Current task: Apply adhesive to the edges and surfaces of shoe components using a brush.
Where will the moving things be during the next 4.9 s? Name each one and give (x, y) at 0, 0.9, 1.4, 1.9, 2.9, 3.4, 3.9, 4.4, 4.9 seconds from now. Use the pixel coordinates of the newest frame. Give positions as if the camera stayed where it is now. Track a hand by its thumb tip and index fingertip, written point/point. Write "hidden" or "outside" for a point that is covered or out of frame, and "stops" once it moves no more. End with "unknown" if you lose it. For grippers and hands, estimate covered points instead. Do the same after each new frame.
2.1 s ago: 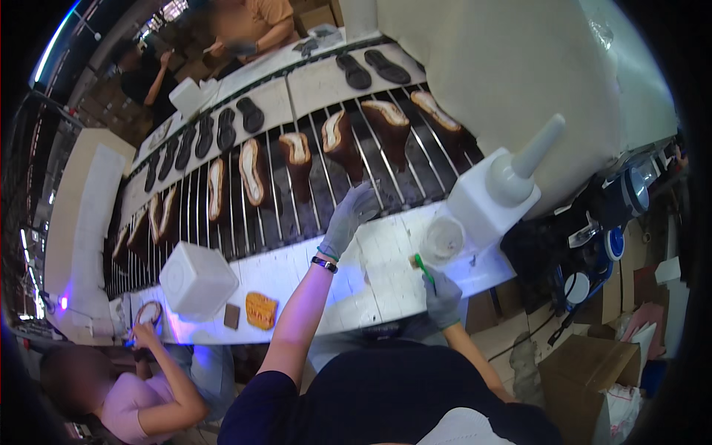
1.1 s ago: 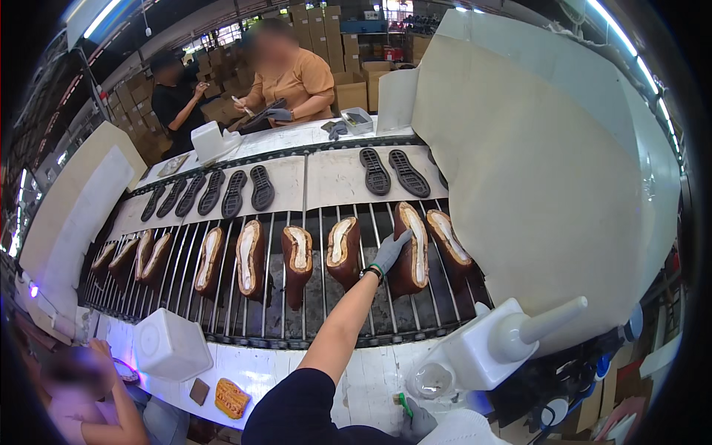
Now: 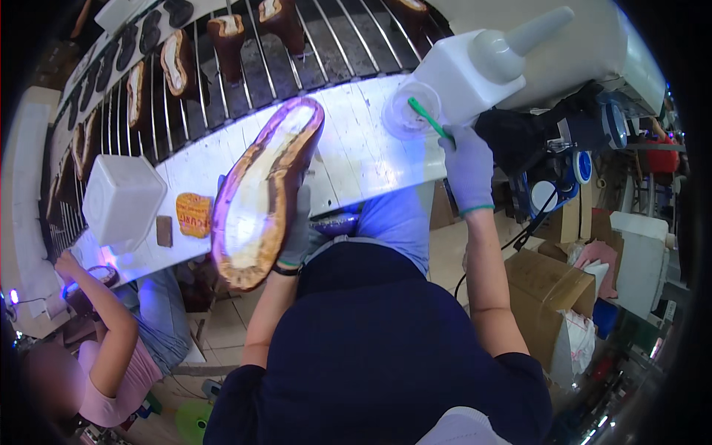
brown leather ankle boot: (267, 191) (313, 190) (330, 185) (330, 186) (333, 185) (325, 189) (326, 184) (307, 211) (320, 166)
green toothbrush: (431, 120) (432, 126) (367, 179) (360, 191) (373, 123) (357, 206) (353, 192) (364, 224) (347, 166)
left hand: (306, 187)/(276, 167) (330, 193)/(309, 169) (336, 193)/(319, 166) (327, 183)/(322, 160) (357, 188)/(319, 163) (363, 191)/(323, 161) (361, 204)/(326, 155) (349, 235)/(329, 157) (334, 210)/(338, 154)
right hand: (443, 139)/(447, 131) (446, 137)/(433, 134) (393, 191)/(384, 174) (387, 193)/(379, 178) (394, 136)/(391, 134) (381, 214)/(369, 201) (381, 206)/(368, 187) (392, 218)/(375, 200) (396, 157)/(377, 136)

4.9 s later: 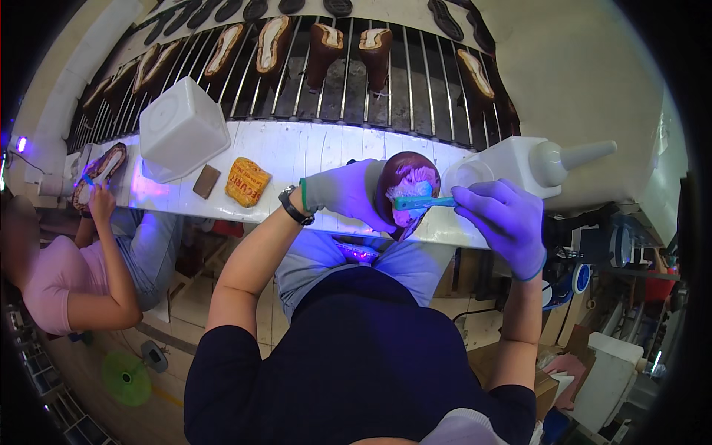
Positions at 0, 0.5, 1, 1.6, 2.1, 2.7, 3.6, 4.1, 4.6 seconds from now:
brown leather ankle boot: (407, 194) (410, 171) (379, 210) (390, 233) (394, 238) stops
green toothbrush: (429, 202) (440, 194) (474, 195) (477, 194) (428, 222) (414, 175) (426, 152) (430, 153) (439, 202)
left hand: (394, 233)/(413, 192) (387, 202)/(406, 166) (361, 170)/(386, 177) (373, 193)/(391, 201) (380, 192)/(391, 194) (384, 194)/(397, 202) (395, 205)/(395, 210) stops
right hand: (465, 211)/(463, 190) (478, 195)/(475, 178) (481, 209)/(484, 208) (482, 211)/(470, 201) (446, 233)/(443, 222) (431, 184)/(430, 178) (447, 166)/(443, 160) (455, 168)/(449, 160) (463, 208)/(454, 196)

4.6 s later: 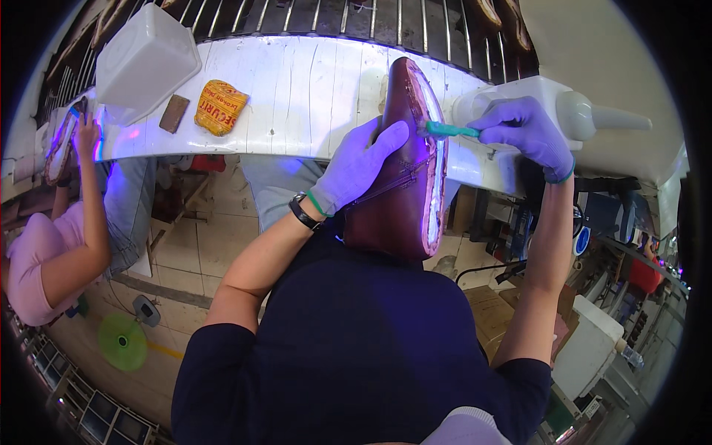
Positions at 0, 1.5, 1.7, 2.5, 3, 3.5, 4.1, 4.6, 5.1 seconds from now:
brown leather ankle boot: (403, 169) (393, 154) (392, 167) (393, 201) (387, 187) (393, 162) (387, 154) (358, 100) (353, 91)
green toothbrush: (456, 131) (452, 206) (452, 203) (460, 183) (465, 171) (464, 164) (458, 99) (453, 116) (446, 111)
left hand: (403, 128)/(404, 134) (385, 98)/(397, 122) (398, 104)/(413, 128) (428, 207)/(443, 180) (421, 168)/(439, 152) (397, 109)/(411, 107) (382, 89)/(400, 103) (366, 149)/(336, 69) (355, 152)/(335, 70)
right hand: (485, 143)/(474, 127) (479, 207)/(470, 190) (481, 204)/(470, 184) (483, 178)/(467, 157) (493, 179)/(481, 158) (494, 176)/(486, 151) (483, 130)/(481, 112) (455, 135)/(447, 125) (442, 132)/(440, 124)

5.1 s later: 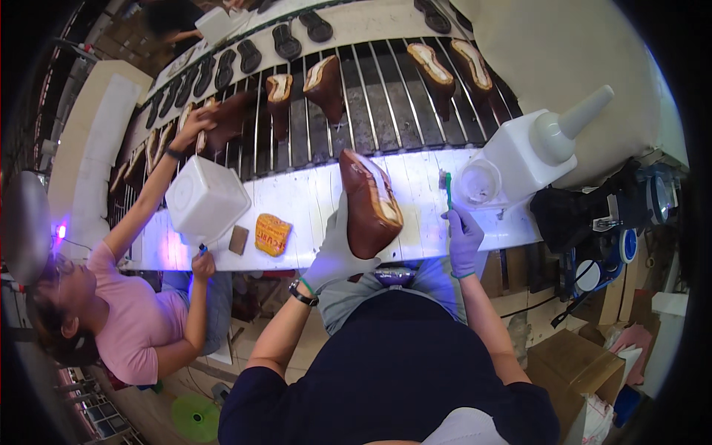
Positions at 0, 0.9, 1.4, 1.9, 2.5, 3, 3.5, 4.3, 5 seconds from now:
brown leather ankle boot: (369, 205) (354, 85) stops
green toothbrush: (448, 195) (442, 196) (435, 211) stops
left hand: (376, 257)/(345, 197) (389, 180)/(370, 157) (395, 196)/(389, 177) (393, 194)/(390, 178) (396, 196)/(392, 178) (397, 194)/(393, 178) (398, 202)/(393, 186) unknown
right hand: (451, 214)/(448, 207) (449, 216)/(449, 208) (410, 232)/(403, 239) (359, 256)/(359, 210) (371, 248)/(361, 214) (372, 247)/(362, 213) (372, 249)/(360, 219) unknown

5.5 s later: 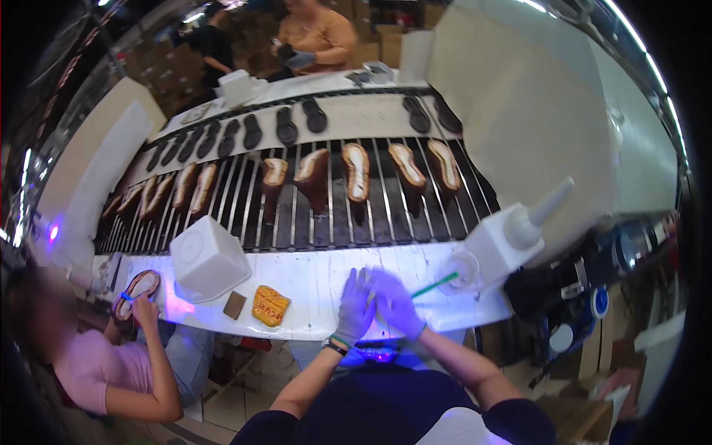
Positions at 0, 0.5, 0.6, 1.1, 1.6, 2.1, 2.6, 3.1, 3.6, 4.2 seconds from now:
brown leather ankle boot: (444, 169) (444, 169) (444, 167) (422, 152) (330, 297) (354, 317) (355, 323) (356, 324) (390, 326) (389, 326)
green toothbrush: (433, 286) (433, 286) (433, 286) (433, 286) (433, 286) (448, 283) (471, 280) (468, 282) (435, 295) (417, 311)
left hand: (378, 298)/(374, 277) (387, 324)/(385, 310) (389, 326)/(387, 313) (388, 322)/(385, 306) (341, 297)/(315, 286) (368, 328)/(348, 309) (362, 340)/(353, 320) (359, 341)/(364, 323) (384, 325)/(392, 308) (401, 332)/(385, 310)
right hand: (377, 296)/(367, 280) (438, 183)/(468, 190) (441, 184)/(469, 188) (425, 151)/(444, 149) (450, 287)/(446, 276) (442, 295)/(434, 288) (478, 289)/(483, 283) (475, 291)/(471, 297) (449, 309)/(441, 303) (431, 323)/(430, 314)

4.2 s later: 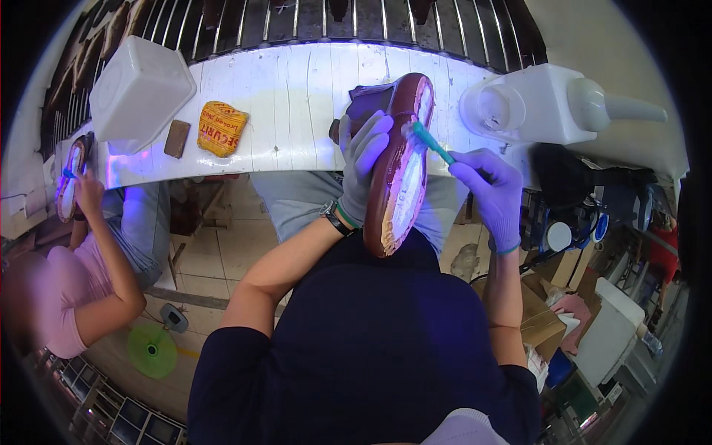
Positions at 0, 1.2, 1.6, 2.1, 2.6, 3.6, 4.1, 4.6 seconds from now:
brown leather ankle boot: (396, 162) (394, 163) (399, 155) (408, 172) (412, 132) (408, 138) (389, 120) (388, 119)
green toothbrush: (436, 147) (419, 205) (436, 162) (444, 211) (444, 132) (475, 112) (474, 118) (469, 115)
left hand: (399, 167)/(382, 132) (407, 159)/(388, 126) (409, 164)/(397, 121) (421, 210)/(425, 122) (398, 190)/(421, 140) (395, 191)/(416, 135) (375, 164)/(393, 131) (376, 176)/(395, 140)
right hand: (453, 169)/(452, 156) (442, 216)/(442, 194) (455, 186)/(455, 167) (468, 211)/(472, 184) (491, 135)/(496, 110) (500, 132)/(495, 111) (455, 122)/(443, 111) (451, 121)/(439, 111)

